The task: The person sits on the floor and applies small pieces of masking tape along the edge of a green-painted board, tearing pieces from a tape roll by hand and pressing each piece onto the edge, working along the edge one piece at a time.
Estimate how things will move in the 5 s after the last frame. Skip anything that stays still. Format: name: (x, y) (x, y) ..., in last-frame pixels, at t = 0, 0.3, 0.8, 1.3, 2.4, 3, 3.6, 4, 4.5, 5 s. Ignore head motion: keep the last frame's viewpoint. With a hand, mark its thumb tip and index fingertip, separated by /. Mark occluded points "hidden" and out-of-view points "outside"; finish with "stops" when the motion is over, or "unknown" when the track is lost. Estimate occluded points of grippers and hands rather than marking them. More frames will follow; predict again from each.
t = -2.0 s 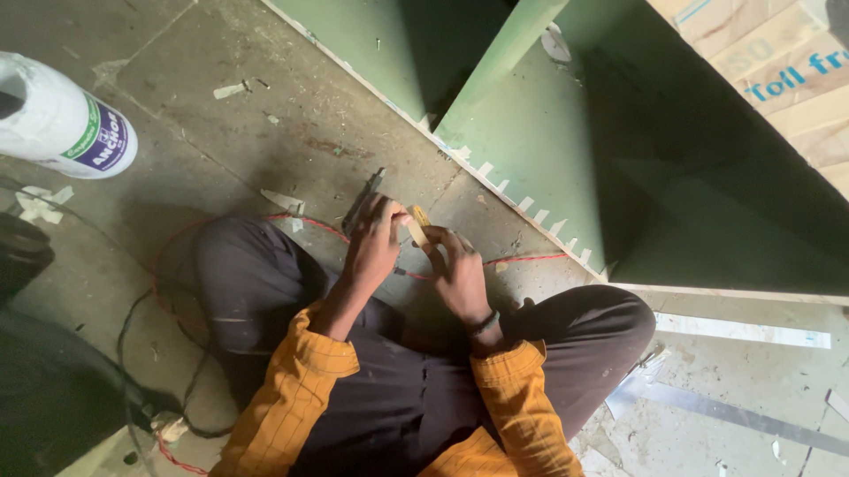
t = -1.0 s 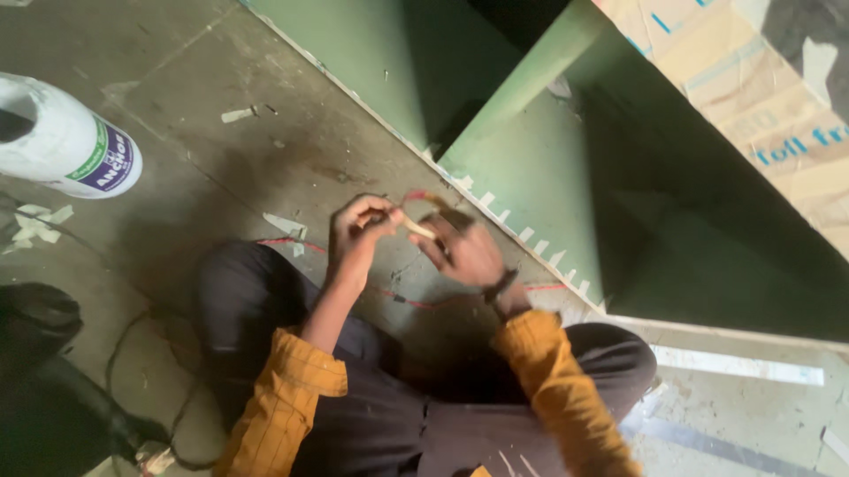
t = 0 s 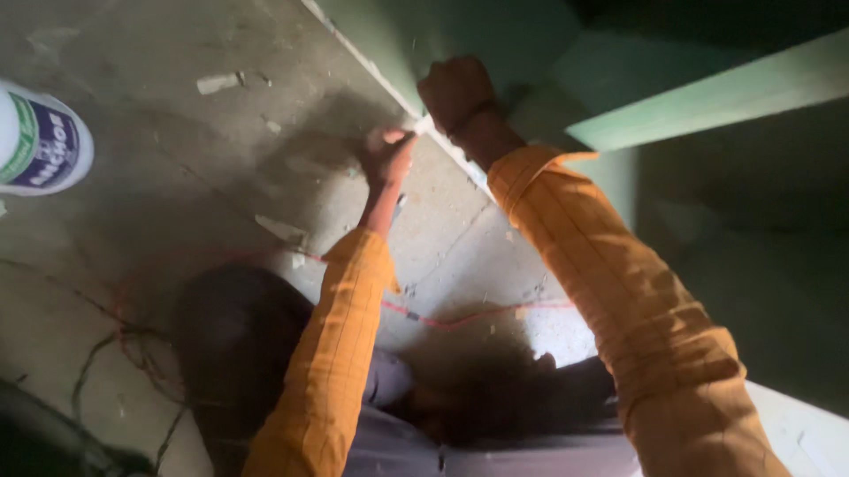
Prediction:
masking tape roll: hidden hidden hidden hidden hidden (512, 284) (547, 327) (531, 317) (530, 327) (529, 333)
masking tape piece: (422, 125) (421, 129) (426, 125) (431, 121) hidden (429, 111) (426, 107) stops
left hand: (423, 113)/(411, 117) (425, 108)/(415, 108) (428, 113)/(420, 105) (435, 117)/(417, 95) (453, 88)/(414, 76) (417, 98)/(403, 99) (415, 111)/(419, 88) (421, 100)/(416, 96) (424, 107)/(416, 107) (419, 92)/(400, 87)
right hand: (435, 103)/(434, 101) (430, 109)/(431, 103) (438, 106)/(438, 104) (442, 99)/(444, 98) (428, 37)/(447, 42) (497, 303)/(500, 281) (530, 348)/(534, 332) (517, 340)/(527, 324) (515, 351)/(526, 337) (512, 357)/(519, 340)

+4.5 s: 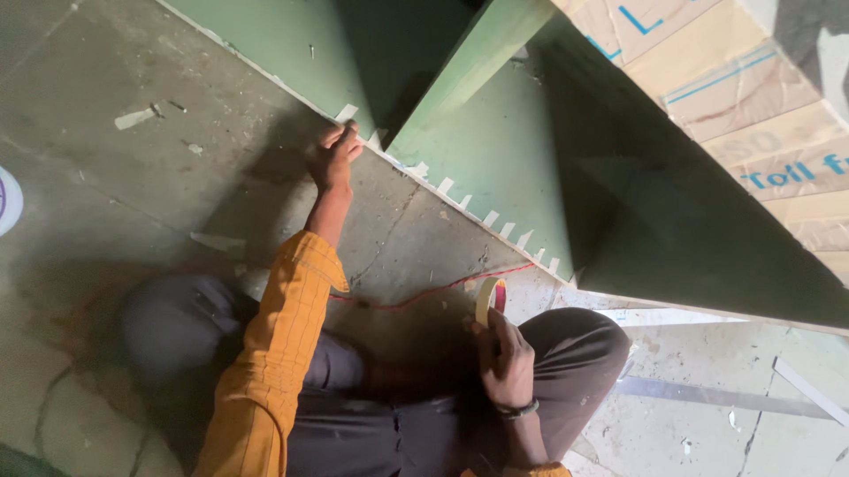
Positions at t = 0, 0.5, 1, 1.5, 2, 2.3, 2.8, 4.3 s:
masking tape roll: (491, 301) (488, 306) (490, 299) (449, 254) (442, 254) stops
left hand: (355, 115)/(350, 116) (348, 102)/(334, 101) (356, 92)/(333, 85) (436, 234)/(436, 226) (424, 249)/(420, 235) (424, 250)/(427, 236) (419, 258)/(419, 253) (425, 258)/(420, 255)
right hand: (481, 327)/(488, 311) (477, 331)/(480, 314) (479, 325)/(486, 305) (441, 279)/(441, 266) (429, 274)/(429, 261) (434, 276)/(434, 258) (431, 282)/(431, 263) (435, 291)/(430, 262)

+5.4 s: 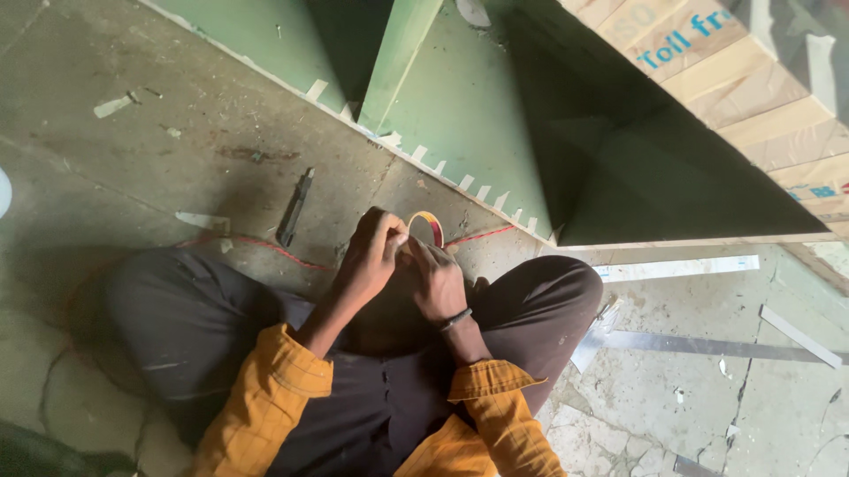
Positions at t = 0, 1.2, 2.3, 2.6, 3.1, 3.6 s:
masking tape piece: hidden hidden (288, 107) (296, 98) (293, 93) (301, 84)
left hand: (401, 233)/(398, 222) (403, 230)/(394, 226) (286, 93)/(275, 100) (286, 74)/(278, 83) (291, 74)/(280, 64) (288, 56)/(271, 64)
right hand: (416, 273)/(410, 236) (410, 259)/(413, 241) (287, 86)/(287, 77) (294, 80)/(294, 69) (290, 76)/(291, 59) (307, 65)/(303, 62)

